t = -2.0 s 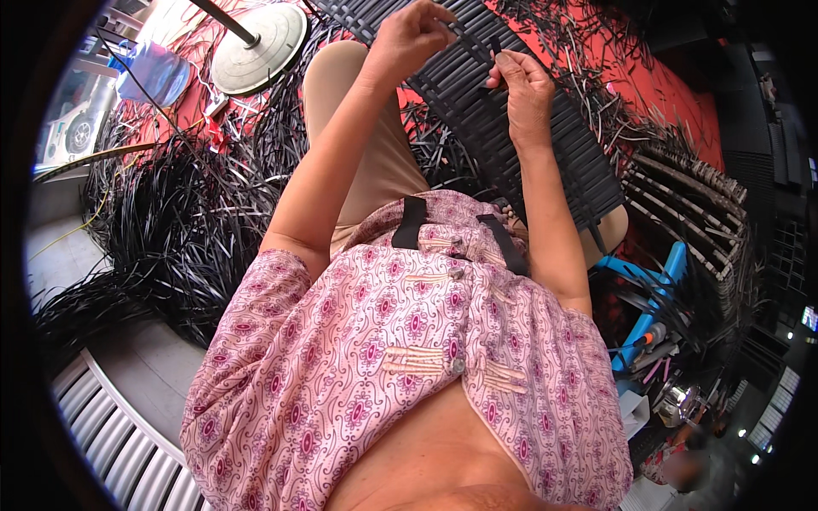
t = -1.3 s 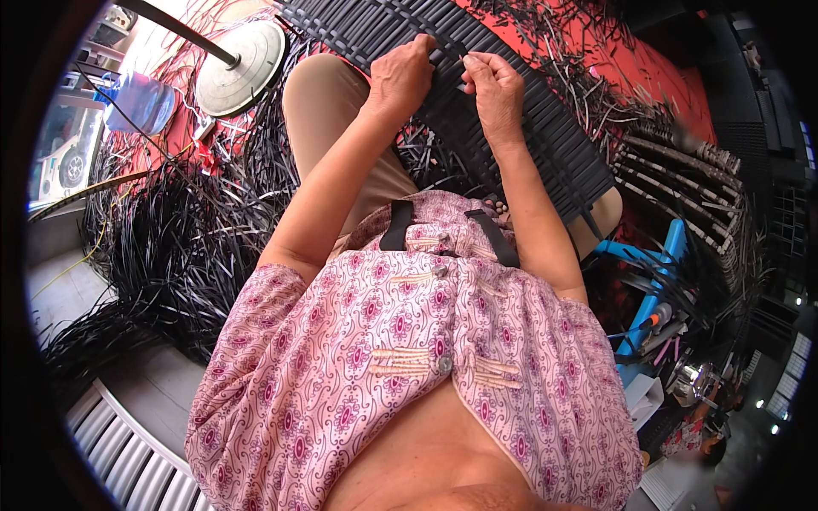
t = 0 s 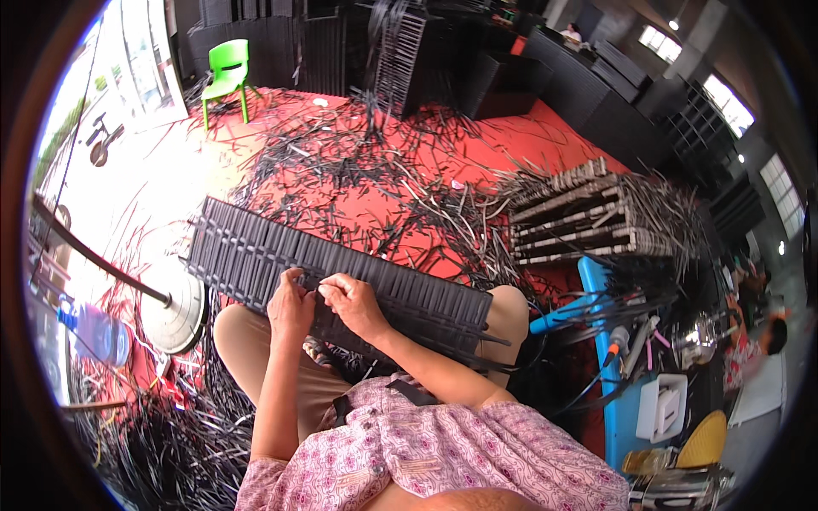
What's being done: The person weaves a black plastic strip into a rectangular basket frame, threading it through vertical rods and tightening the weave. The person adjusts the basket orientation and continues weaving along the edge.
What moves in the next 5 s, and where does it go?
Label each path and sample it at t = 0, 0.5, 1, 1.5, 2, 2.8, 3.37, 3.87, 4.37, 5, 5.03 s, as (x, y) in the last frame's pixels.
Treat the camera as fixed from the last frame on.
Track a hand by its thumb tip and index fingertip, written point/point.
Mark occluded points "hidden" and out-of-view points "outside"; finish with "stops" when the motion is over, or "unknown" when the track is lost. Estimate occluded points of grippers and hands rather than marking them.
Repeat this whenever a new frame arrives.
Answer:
black woven rectangular basket panel: (330, 281) (323, 277) (332, 300) (333, 294) (333, 298) (337, 298) (335, 298) (339, 298) (349, 309) (335, 296) (333, 293)
black plastic weaving strip: (316, 289) (318, 287) (337, 285) (318, 289) (316, 286) (317, 283) (316, 283) (319, 276) (286, 305) (280, 287) (278, 285)
left hand: (310, 296)/(296, 274) (312, 291)/(296, 267) (310, 292)/(303, 272) (311, 291)/(307, 274) (305, 297)/(306, 272) (304, 298)/(317, 262) (309, 294)/(316, 263) (308, 290)/(313, 264) (225, 254)/(226, 237) (186, 241)/(185, 226) (185, 241)/(184, 225)
right hand: (324, 286)/(322, 288) (324, 287)/(323, 287) (336, 279)/(335, 283) (325, 290)/(332, 294) (322, 291)/(326, 291) (321, 288)/(325, 286) (320, 291)/(325, 289) (316, 296)/(323, 289) (471, 287)/(489, 267) (505, 290)/(501, 291) (506, 286)/(503, 288)

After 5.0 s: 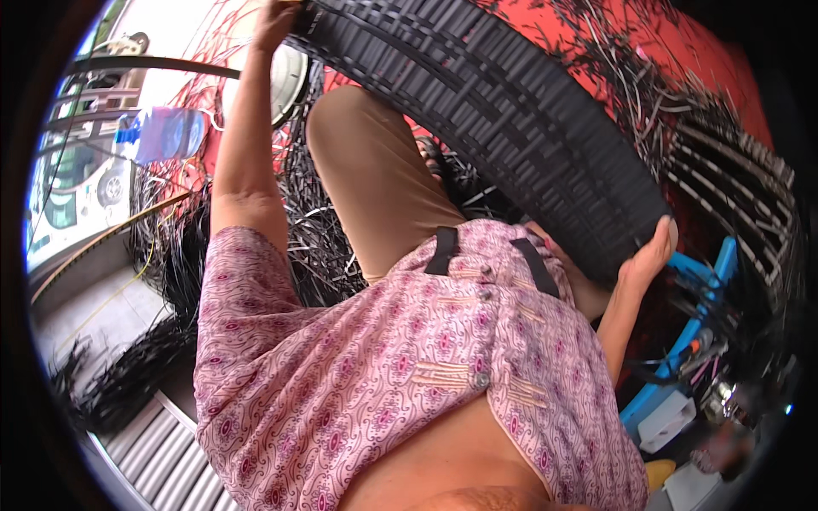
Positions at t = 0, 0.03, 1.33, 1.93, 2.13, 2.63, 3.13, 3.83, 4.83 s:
black woven rectangular basket panel: (492, 109) (492, 103) (571, 139) (553, 132) (637, 235) (637, 235) (637, 235) (571, 149) (586, 143)
black plastic weaving strip: (409, 70) (407, 68) (490, 112) (498, 152) (539, 237) (552, 324) (640, 285) (646, 248) (589, 160)
left hand: (288, 11)/outside (286, 11)/outside (359, 97)/(352, 73) (348, 168)/(338, 107) (371, 260)/(355, 142) (527, 331)/(566, 285) (619, 328)/(630, 286) (591, 242)/(628, 211) (574, 145)/(568, 106)
right hand: (671, 215)/(662, 207) (674, 211)/(666, 205) (726, 186)/(719, 192) (742, 163)/(753, 161) (622, 191)/(611, 132) (551, 321)/(565, 307) (617, 324)/(622, 309) (687, 267)/(686, 253) (605, 152)/(596, 145)

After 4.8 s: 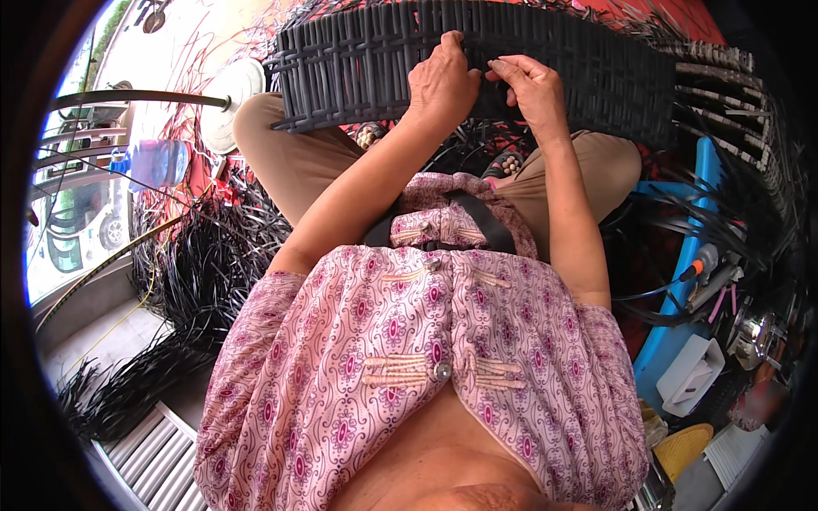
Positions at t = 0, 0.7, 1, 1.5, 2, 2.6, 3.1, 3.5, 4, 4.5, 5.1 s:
black woven rectangular basket panel: (476, 61) (480, 62) (479, 62) (480, 62) (476, 61) (463, 63) (468, 67) (476, 67) (513, 64) stops
black plastic weaving strip: (489, 79) (488, 78) (487, 78) (488, 80) (471, 76) (447, 52) (450, 61) (443, 59) (427, 64) (413, 68) (415, 64)
left hand: (472, 71)/(453, 38) (473, 75)/(451, 44) (476, 73)/(454, 41) (472, 74)/(445, 30) (459, 74)/(449, 31) (412, 55)/(407, 23) (438, 69)/(408, 31) (422, 69)/(401, 35) (414, 75)/(408, 51) (400, 81)/(382, 33) (398, 78)/(402, 36)
right hand: (496, 62)/(491, 63) (494, 61)/(490, 64) (493, 61)/(490, 63) (494, 71)/(496, 74) (479, 75)/(488, 70) (458, 48)/(451, 48) (456, 56)/(451, 56) (450, 63)/(451, 62) (438, 79)/(441, 78) (428, 78)/(423, 75) (428, 74)/(429, 75)

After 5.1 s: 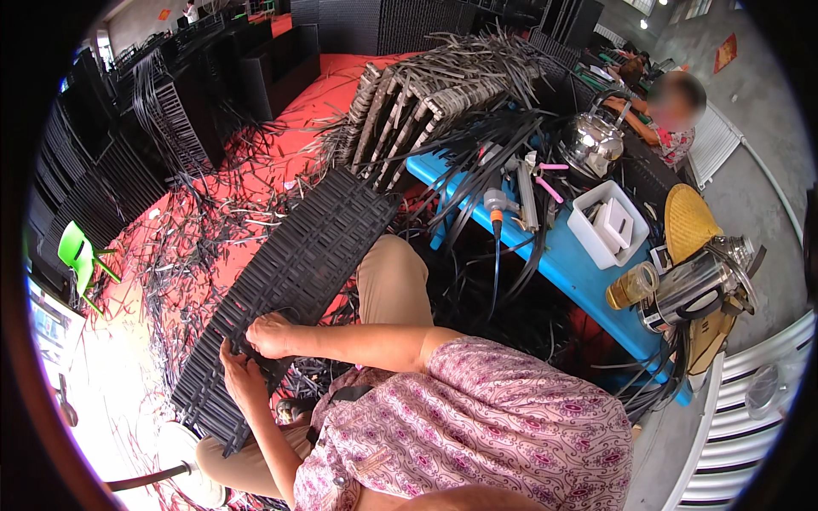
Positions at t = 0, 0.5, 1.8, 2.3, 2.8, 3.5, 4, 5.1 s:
black woven rectangular basket panel: (281, 287) (277, 293) (265, 322) (267, 320) (281, 277) (273, 321) (270, 326) (264, 333)
black plastic weaving strip: (248, 347) (241, 358) (254, 350) (250, 357) (237, 357) (258, 360) (252, 367) (246, 376)
left hand: (249, 365)/(225, 340) (242, 366)/(221, 351) (245, 362)/(222, 357) (241, 366)/(220, 362) (234, 367)/(209, 360) (255, 367)/(229, 362) (253, 375)/(225, 359) (242, 392)/(223, 393)
right hand: (260, 346)/(262, 345) (252, 356)/(254, 353) (240, 346)/(243, 350) (249, 355)/(248, 350) (242, 355)/(243, 352) (259, 358)/(260, 354) (256, 366)/(256, 362) (237, 374)/(241, 376)

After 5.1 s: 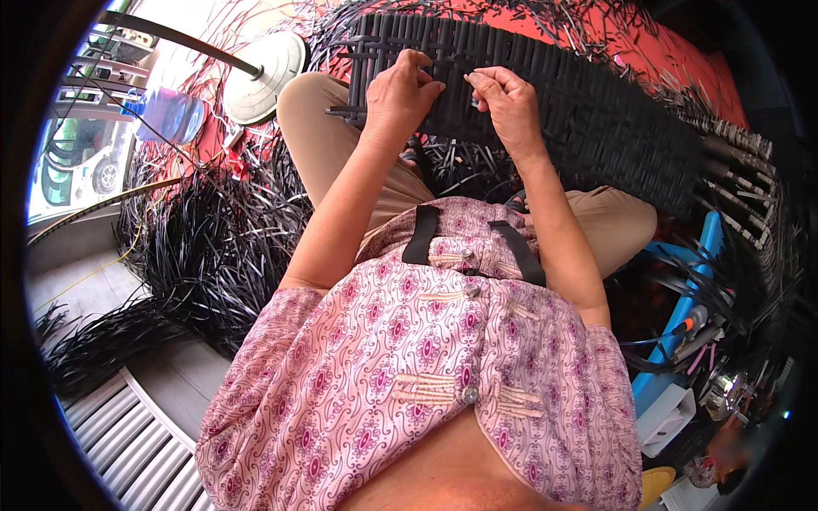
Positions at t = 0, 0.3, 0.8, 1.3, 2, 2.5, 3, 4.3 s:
black woven rectangular basket panel: (537, 96) (590, 107) (571, 111) (541, 101) (546, 105) (550, 110) (557, 116) (536, 106)
black plastic weaving strip: (468, 87) (463, 87) (454, 89) (445, 90) (438, 92) (434, 88) (376, 79) (417, 82)
left hand: (440, 86)/(423, 65) (418, 76)/(404, 52) (426, 90)/(416, 67) (426, 85)/(421, 66) (426, 89)/(415, 57) (425, 85)/(427, 57) (338, 69)/(336, 44) (401, 81)/(391, 60)
right hand: (472, 76)/(467, 80) (447, 72)/(447, 77) (454, 98)/(451, 91) (457, 90)/(463, 95) (447, 90)/(448, 92) (445, 85)/(452, 93) (393, 88)/(405, 59) (429, 78)/(437, 80)

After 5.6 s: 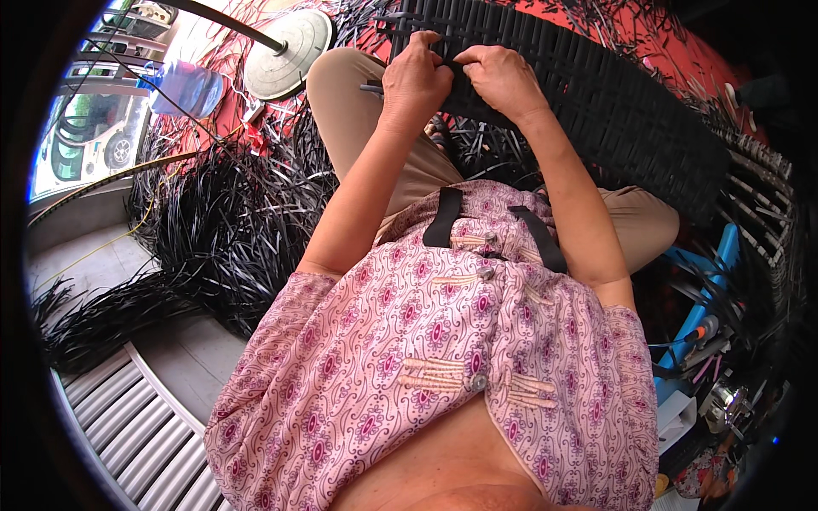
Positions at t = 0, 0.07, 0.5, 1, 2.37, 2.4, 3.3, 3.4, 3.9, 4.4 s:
black plastic weaving strip: (451, 63) (451, 62) (446, 64) (443, 63) (388, 27) (390, 26) (417, 44) (414, 46) (413, 50) (405, 49)
left hand: (440, 69)/(431, 40) (439, 67)/(429, 39) (436, 69)/(429, 42) (439, 71)/(431, 44) (372, 27)/outside (374, 23)/outside (400, 52)/(380, 33) (397, 52)/(379, 35) (397, 50)/(382, 29) (391, 49)/(380, 35)
right hand: (467, 64)/(461, 58) (468, 63)/(460, 58) (465, 63)/(454, 59) (462, 62)/(450, 56) (398, 33)/(396, 26) (406, 30)/(403, 27) (427, 42)/(434, 46) (426, 43)/(434, 47) (429, 46)/(434, 49) (418, 47)/(419, 49)

